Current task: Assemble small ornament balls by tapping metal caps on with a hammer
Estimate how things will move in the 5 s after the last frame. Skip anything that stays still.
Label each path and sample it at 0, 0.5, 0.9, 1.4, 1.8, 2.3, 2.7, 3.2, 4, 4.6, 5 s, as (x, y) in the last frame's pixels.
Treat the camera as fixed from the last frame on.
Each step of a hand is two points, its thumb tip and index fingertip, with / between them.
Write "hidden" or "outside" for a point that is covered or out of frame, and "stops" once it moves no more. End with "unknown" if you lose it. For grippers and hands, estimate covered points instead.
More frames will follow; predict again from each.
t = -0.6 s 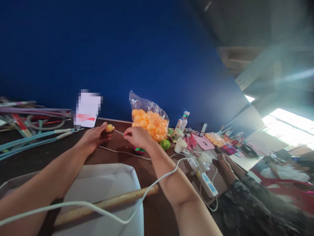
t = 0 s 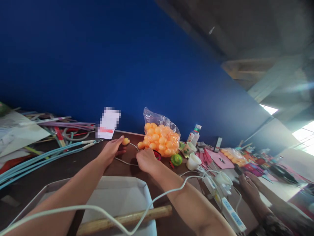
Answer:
small orange ball with metal caps: (126, 142) (124, 139) (124, 139) (127, 138) (130, 139) (132, 142) stops
tiny silver metal cap: hidden hidden (119, 157) (130, 150) (132, 145) (135, 143) (137, 142) (137, 142) hidden hidden hidden
left hand: (126, 137)/(126, 141) (123, 135)/(126, 139) (122, 135)/(126, 138) (124, 136)/(129, 137) (129, 139)/(131, 135) (131, 140)/(133, 136) (132, 139)/(134, 136) stops
right hand: (140, 160)/(139, 160) (122, 154)/(119, 153) (120, 156)/(117, 156) (131, 149)/(129, 149) (132, 147)/(132, 146) (136, 143)/(136, 143) (138, 143)/(138, 142) (137, 144)/(139, 143) stops

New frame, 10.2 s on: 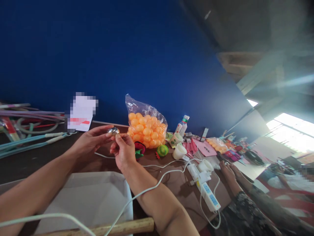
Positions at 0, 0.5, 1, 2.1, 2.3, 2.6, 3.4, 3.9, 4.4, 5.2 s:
small orange ball with metal caps: (114, 133) (109, 128) (105, 128) (109, 131) stops
wooden-handled hammer: (98, 231) (98, 231) hidden (124, 161) (122, 160) (125, 161) (122, 163) stops
left hand: (114, 134)/(113, 127) (105, 127)/(106, 124) (102, 127)/(103, 123) (107, 128)/(108, 125) stops
right hand: (116, 134)/(119, 136) (90, 171)/(96, 169) outside/(97, 229) (120, 156)/(117, 156) (119, 157)/(116, 158) (121, 154)/(118, 157) (119, 154)/(116, 156) stops

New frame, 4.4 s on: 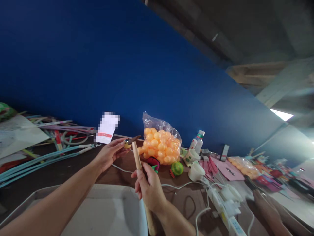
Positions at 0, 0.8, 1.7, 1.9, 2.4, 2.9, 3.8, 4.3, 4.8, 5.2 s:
wooden-handled hammer: (141, 178) (142, 179) (140, 179) (141, 178) (141, 179) (141, 178) (141, 179) (141, 178) (141, 178) (138, 185)
right hand: (137, 168)/(134, 169) (137, 168)/(134, 169) (136, 171)/(133, 168) (136, 171)/(133, 167) (137, 170)/(133, 166) (137, 169)/(134, 167) (136, 169)/(134, 168) (136, 170)/(134, 167) (136, 169)/(134, 166) (131, 183)/(127, 182)

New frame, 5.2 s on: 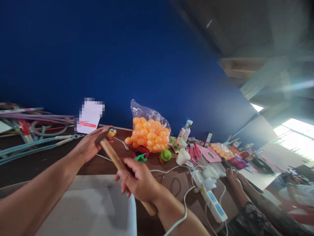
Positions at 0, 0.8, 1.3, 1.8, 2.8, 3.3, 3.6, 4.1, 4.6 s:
wooden-handled hammer: (125, 172) (137, 221) stops
tiny silver metal cap: hidden hidden hidden hidden hidden hidden (146, 139) (119, 134) (119, 134)
right hand: (118, 172)/(114, 171) (122, 181)/(121, 181) (141, 153)/(139, 155) (141, 156)/(140, 156) (141, 157)/(138, 156) (144, 155)/(142, 158) (141, 141)/(140, 142) (117, 132)/(121, 134) (119, 133)/(120, 135)

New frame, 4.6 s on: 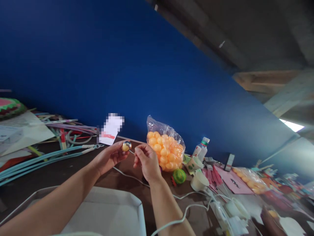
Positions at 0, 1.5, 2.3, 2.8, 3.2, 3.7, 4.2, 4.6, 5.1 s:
left hand: (124, 145)/(128, 142) (130, 148)/(131, 143) stops

